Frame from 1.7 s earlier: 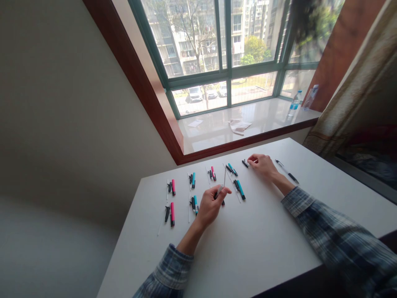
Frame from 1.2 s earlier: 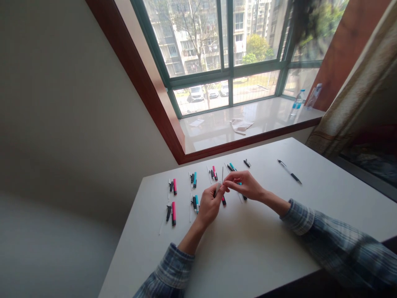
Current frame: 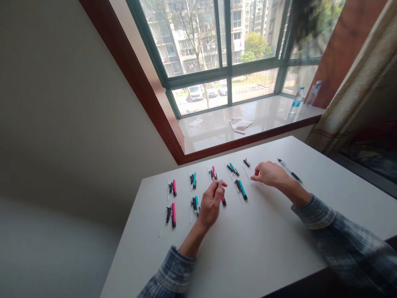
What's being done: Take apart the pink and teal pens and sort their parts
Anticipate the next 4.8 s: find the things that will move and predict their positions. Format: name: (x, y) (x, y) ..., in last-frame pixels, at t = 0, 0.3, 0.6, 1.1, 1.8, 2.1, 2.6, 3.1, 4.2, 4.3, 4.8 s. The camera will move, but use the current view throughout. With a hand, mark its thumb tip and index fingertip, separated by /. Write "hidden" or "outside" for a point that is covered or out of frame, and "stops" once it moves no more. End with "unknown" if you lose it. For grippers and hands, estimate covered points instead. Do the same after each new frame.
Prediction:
clear pen barrel with black clip: (219, 185) (220, 186) (221, 187) (216, 181) (220, 181) (224, 177) (227, 177) (230, 174) (258, 156) (260, 155) (256, 157)
thin ink refill: (247, 174) (246, 173) (243, 167) stops
left hand: (222, 186)/(227, 189) (224, 186)/(229, 189) (225, 188)/(229, 190) (222, 183)/(225, 181) (221, 183)/(218, 177) (219, 182)/(218, 178) (223, 185)/(220, 183) (223, 185)/(221, 184) stops
right hand: (250, 177)/(256, 179) (250, 181)/(253, 181) (250, 172)/(253, 174) (241, 169)/(244, 172) (231, 179)/(226, 178) (234, 174)/(231, 173) (235, 172)/(231, 169) (239, 167)/(235, 165) unknown

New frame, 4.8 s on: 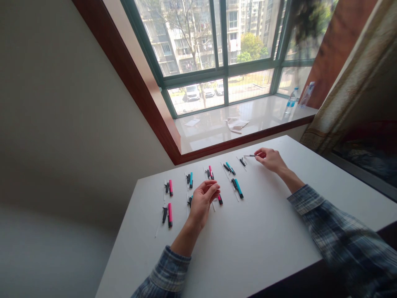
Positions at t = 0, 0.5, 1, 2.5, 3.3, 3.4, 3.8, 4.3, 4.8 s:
clear pen barrel with black clip: (251, 156) (249, 162) stops
clear pen with black clip (barrel): (282, 167) (282, 167) (282, 167) (282, 167) (269, 164) (268, 164) (262, 163) (229, 160) (216, 187)
left hand: (219, 185)/(217, 183) (218, 183)/(218, 184) (219, 183)/(219, 185) (219, 183)/(220, 183) (219, 185)/(220, 182) (219, 186)/(220, 183) (214, 190)/(215, 187) (215, 185)/(215, 179) (209, 179)/(210, 172)
right hand: (256, 157)/(254, 156) (252, 166)/(255, 167) (247, 164)/(248, 164) (249, 163)/(247, 164) (264, 156)/(262, 155) (273, 159)/(274, 156) (261, 161)/(258, 158) (233, 163)/(236, 162) (223, 179)/(226, 188)

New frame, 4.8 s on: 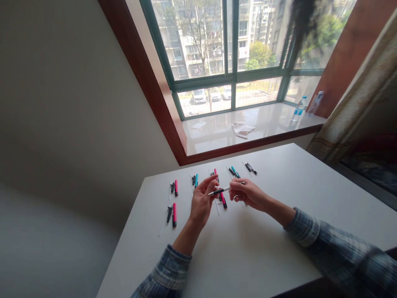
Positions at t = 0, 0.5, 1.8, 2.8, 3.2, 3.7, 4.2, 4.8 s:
clear pen with black clip (barrel): (226, 190) (227, 186) (226, 198) (228, 197) (228, 196) (228, 193) (237, 183) (236, 183)
small silver pen tip: hidden hidden hidden hidden hidden (215, 183) (226, 187) (228, 188)
left hand: (217, 182)/(218, 175) (212, 180)/(219, 176) (213, 182)/(223, 177) (213, 182)/(215, 182) (215, 182)/(216, 183) (213, 180)/(213, 181) (226, 187)/(225, 184) (229, 192)/(227, 190)
right hand: (230, 183)/(233, 191) (229, 182)/(229, 194) (227, 194)/(229, 204) (225, 194)/(224, 203) (225, 195)/(224, 201) (225, 194)/(225, 200) (226, 187)/(227, 189) (228, 188)/(231, 192)

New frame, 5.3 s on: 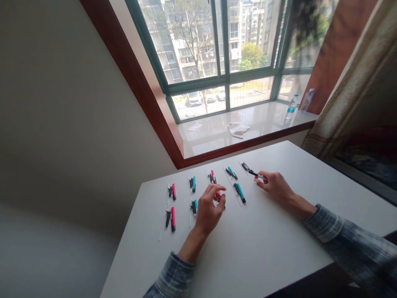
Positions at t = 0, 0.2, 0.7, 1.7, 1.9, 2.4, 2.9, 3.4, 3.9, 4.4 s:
clear pen with black clip (barrel): (261, 177) (260, 177) (265, 169) (258, 176) (259, 173) (257, 176) (254, 174) (230, 196) (232, 199) (231, 192)
small silver pen tip: (256, 180) (255, 180) (257, 171) (254, 178) (253, 177) (252, 180) (255, 179) (258, 178) stops
left hand: (224, 194)/(227, 191) (223, 194)/(227, 191) (223, 195)/(227, 193) (224, 197)/(229, 197) (224, 196)/(230, 197) (225, 196)/(230, 197) (224, 192)/(228, 189) (215, 184)/(225, 176) (223, 192)/(231, 192) (223, 187)/(225, 179)
right hand: (257, 179)/(258, 181) (256, 178)/(258, 180) (257, 171)/(259, 174) (255, 176)/(254, 176) (254, 177)/(254, 177) (254, 178)/(250, 176) (246, 176)/(245, 176) (229, 189)/(227, 203) (232, 197)/(233, 207) (229, 189)/(227, 201)

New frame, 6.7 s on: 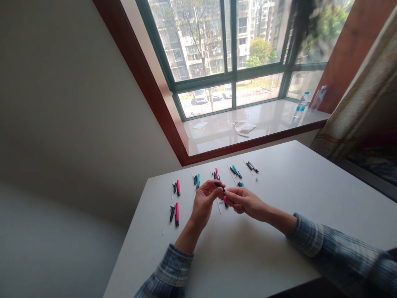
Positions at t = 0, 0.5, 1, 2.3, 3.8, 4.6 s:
clear pen with black clip (barrel): (230, 195) (231, 194) (230, 194) (231, 196) (244, 190) (263, 192)
black pen grip section: hidden (220, 184) (215, 188) (211, 190) (189, 185) (199, 187)
thin ink refill: hidden hidden hidden (223, 192) (229, 182) (254, 185)
left hand: (223, 188)/(222, 185) (220, 188)/(220, 177) (219, 186)/(214, 188) (224, 187)/(225, 190) (198, 176)/(199, 179) (209, 180)/(208, 183)
right hand: (226, 193)/(228, 204) (226, 191)/(224, 201) (225, 196)/(218, 194) (226, 192)/(226, 200) (239, 193)/(244, 198) (259, 193)/(263, 197)

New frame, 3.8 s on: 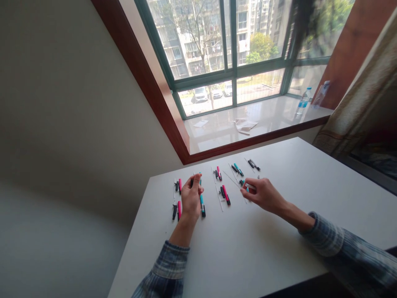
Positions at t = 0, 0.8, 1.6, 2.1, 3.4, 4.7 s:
clear pen with black clip (barrel): (247, 188) (266, 190) (258, 195) (278, 173) (257, 205) (274, 188)
black pen grip section: (192, 183) (202, 185) (232, 201) (231, 200) (240, 200) (260, 183)
thin ink refill: (233, 180) (258, 183) stops
left hand: (201, 175)/(202, 177) (212, 178)/(211, 181) (243, 202)/(238, 203) (237, 201)/(239, 195) (241, 198)/(241, 195) (236, 198)/(238, 192)
right hand: (242, 191)/(248, 196) (263, 191)/(267, 195) (243, 200)/(243, 197) (265, 172)/(264, 173) (243, 209)/(247, 210) (263, 187)/(263, 186)

